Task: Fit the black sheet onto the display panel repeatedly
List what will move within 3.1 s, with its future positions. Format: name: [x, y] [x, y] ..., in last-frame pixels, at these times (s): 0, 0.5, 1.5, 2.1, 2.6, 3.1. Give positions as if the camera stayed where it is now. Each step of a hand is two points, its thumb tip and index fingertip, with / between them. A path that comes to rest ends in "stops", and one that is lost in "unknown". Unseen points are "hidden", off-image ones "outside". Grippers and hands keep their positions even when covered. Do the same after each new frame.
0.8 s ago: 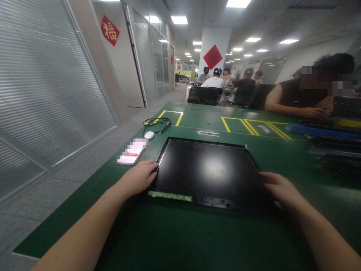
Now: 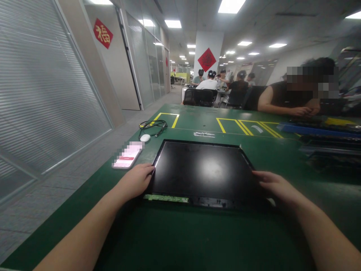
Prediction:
display panel with green circuit strip: [202, 201] [202, 201] [205, 193] [204, 194] [203, 195] [203, 198]
left hand: [152, 174]/[158, 172] [152, 173]/[155, 168] [156, 161]/[157, 153] [157, 163]/[157, 155] [161, 166]/[158, 155] [161, 168]/[163, 156]

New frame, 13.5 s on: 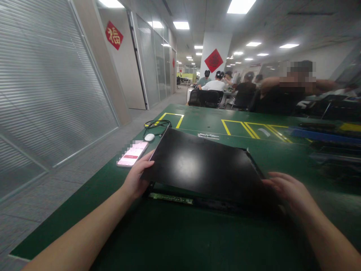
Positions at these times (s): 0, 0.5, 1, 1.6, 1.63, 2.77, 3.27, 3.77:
left hand: [156, 161]/[162, 147] [159, 163]/[164, 148] [159, 163]/[164, 149] [160, 163]/[164, 149] [160, 163]/[165, 150] [162, 164]/[166, 151] stops

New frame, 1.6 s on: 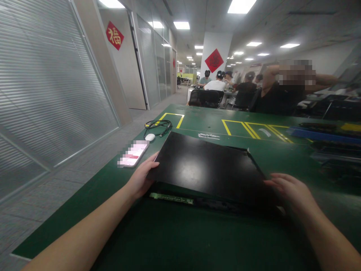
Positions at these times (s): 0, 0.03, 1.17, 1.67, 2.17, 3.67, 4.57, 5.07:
left hand: [161, 163]/[165, 149] [161, 163]/[165, 150] [163, 164]/[167, 151] [163, 164]/[166, 150] [165, 165]/[168, 151] [165, 166]/[168, 152] [163, 169]/[164, 159] [166, 171]/[164, 166]
right hand: [272, 179]/[270, 176] [272, 179]/[270, 176] [272, 179]/[270, 177] [273, 179]/[270, 177] [267, 181]/[267, 179] [267, 181]/[264, 183] stops

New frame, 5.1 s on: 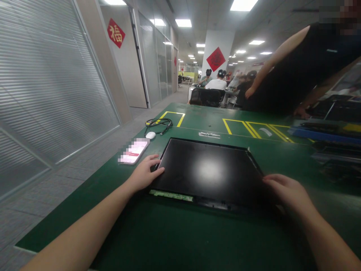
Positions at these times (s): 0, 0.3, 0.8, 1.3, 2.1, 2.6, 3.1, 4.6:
left hand: [166, 169]/[164, 164] [166, 168]/[165, 165] [166, 170]/[165, 163] [165, 161]/[166, 154] [164, 161]/[165, 154] [164, 168]/[165, 160] [164, 168]/[166, 164] [163, 187]/[174, 176]

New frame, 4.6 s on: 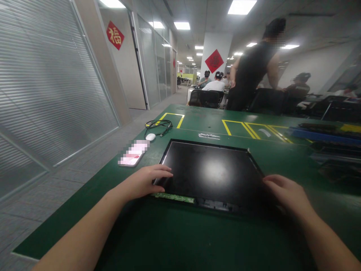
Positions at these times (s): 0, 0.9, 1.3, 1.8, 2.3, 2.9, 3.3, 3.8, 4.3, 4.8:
left hand: [163, 189]/[175, 178] [163, 188]/[173, 181] [163, 175]/[165, 169] [159, 171]/[164, 168] [157, 171]/[165, 168] [160, 172]/[165, 167] [164, 188]/[171, 169] [163, 189]/[172, 169] [162, 187]/[173, 175] [163, 174]/[165, 162]

